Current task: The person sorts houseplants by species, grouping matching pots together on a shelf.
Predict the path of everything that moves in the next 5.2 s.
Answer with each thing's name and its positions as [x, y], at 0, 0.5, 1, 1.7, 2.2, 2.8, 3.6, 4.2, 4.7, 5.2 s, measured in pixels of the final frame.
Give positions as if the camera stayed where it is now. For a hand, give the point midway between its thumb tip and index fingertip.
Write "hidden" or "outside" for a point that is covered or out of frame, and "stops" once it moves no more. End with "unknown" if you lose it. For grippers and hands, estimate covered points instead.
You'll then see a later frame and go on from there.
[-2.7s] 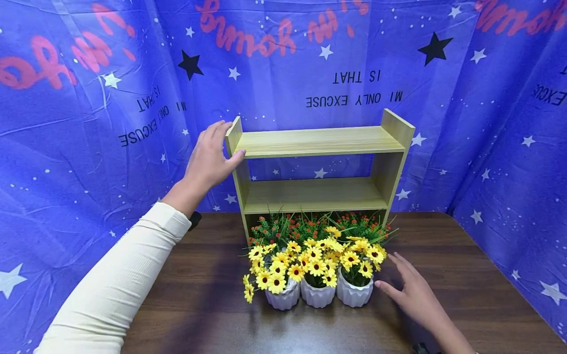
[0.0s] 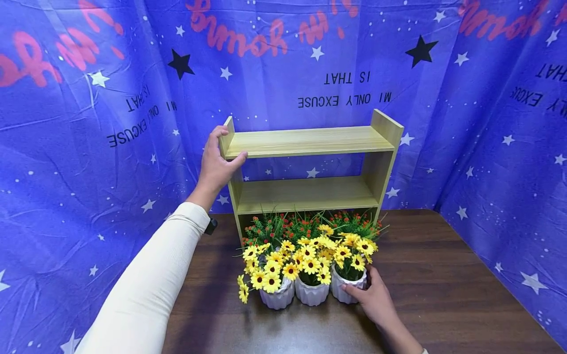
yellow daisies in white ribbed pot: [350, 271] [353, 264] [357, 257] [362, 235] [365, 208] [376, 154] [372, 123] [365, 111] [361, 106] [360, 105]
right hand: [354, 277] [358, 271] [360, 266] [367, 244] [370, 216] [379, 162] [373, 131] [368, 120] [365, 116] [366, 114]

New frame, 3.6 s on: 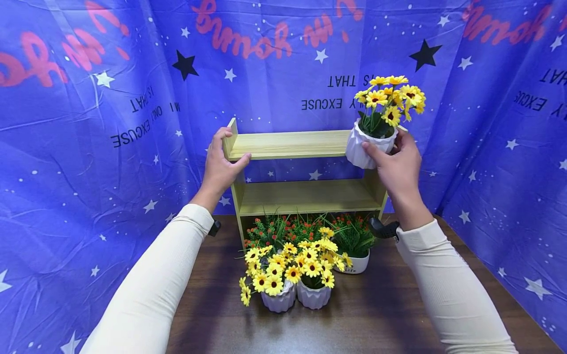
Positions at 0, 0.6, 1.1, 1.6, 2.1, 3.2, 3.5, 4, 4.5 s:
yellow daisies in white ribbed pot: [377, 126] [369, 114] [366, 109] stops
right hand: [377, 134] [372, 123] [369, 119] [370, 116] [378, 139] [386, 230] [380, 244] [359, 265] [337, 280]

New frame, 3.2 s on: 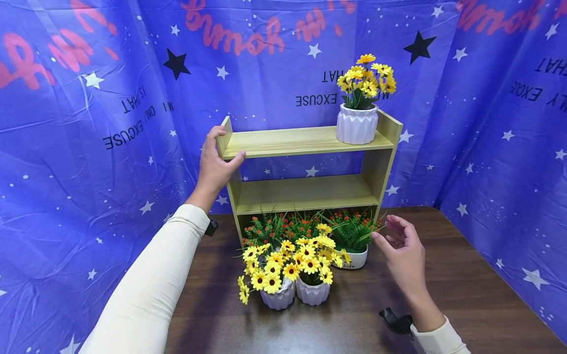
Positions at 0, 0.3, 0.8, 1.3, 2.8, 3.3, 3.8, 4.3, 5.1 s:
yellow daisies in white ribbed pot: [314, 271] [314, 271] [314, 271] [314, 271] [314, 272] [313, 272] [315, 268] [322, 251] [336, 207]
right hand: [382, 225] [377, 239] [357, 260] [335, 276] [318, 279] [317, 279] [318, 276] [326, 262] [340, 222]

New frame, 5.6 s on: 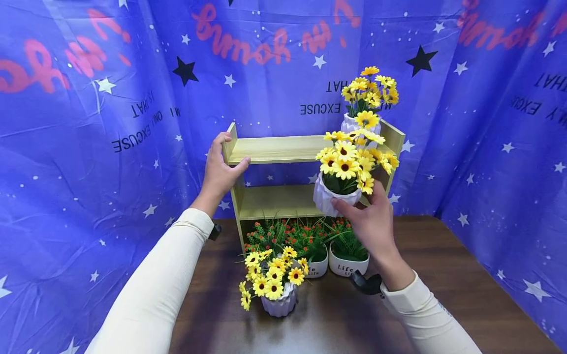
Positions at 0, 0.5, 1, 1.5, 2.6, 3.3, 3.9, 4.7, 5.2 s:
yellow daisies in white ribbed pot: [343, 175] [341, 148] [330, 134] [321, 124] [310, 116] stops
right hand: [346, 191] [343, 162] [333, 150] [325, 136] [315, 126] [315, 125] [328, 174] [322, 240] [314, 267]

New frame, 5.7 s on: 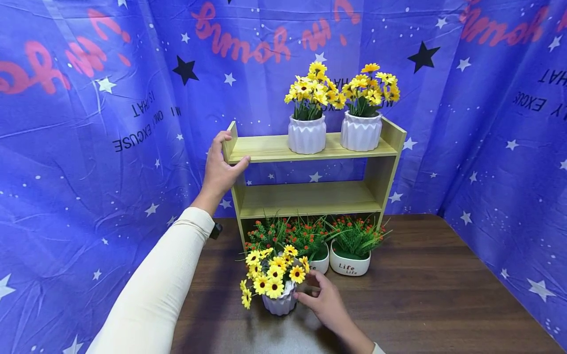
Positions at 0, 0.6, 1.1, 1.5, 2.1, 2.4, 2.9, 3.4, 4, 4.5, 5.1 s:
yellow daisies in white ribbed pot: [276, 283] [276, 283] [275, 282] [271, 282] [269, 282] [270, 282] [269, 282] [269, 282] [270, 273] [277, 258] [287, 234]
right hand: [299, 285] [287, 290] [283, 290] [278, 290] [274, 288] [274, 287] [274, 287] [274, 286] [278, 278] [286, 263] [293, 236]

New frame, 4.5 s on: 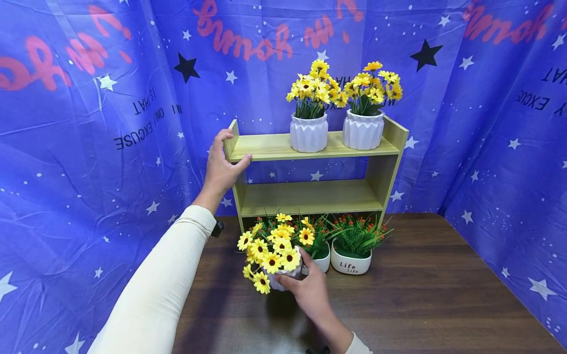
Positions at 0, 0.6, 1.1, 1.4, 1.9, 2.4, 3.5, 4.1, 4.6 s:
yellow daisies in white ribbed pot: [278, 257] [289, 232] [295, 198] [295, 177] [289, 148] [276, 139] [262, 124] [259, 119] [259, 119]
right hand: [288, 262] [295, 234] [296, 207] [295, 186] [292, 157] [281, 144] [267, 131] [266, 126] [292, 143]

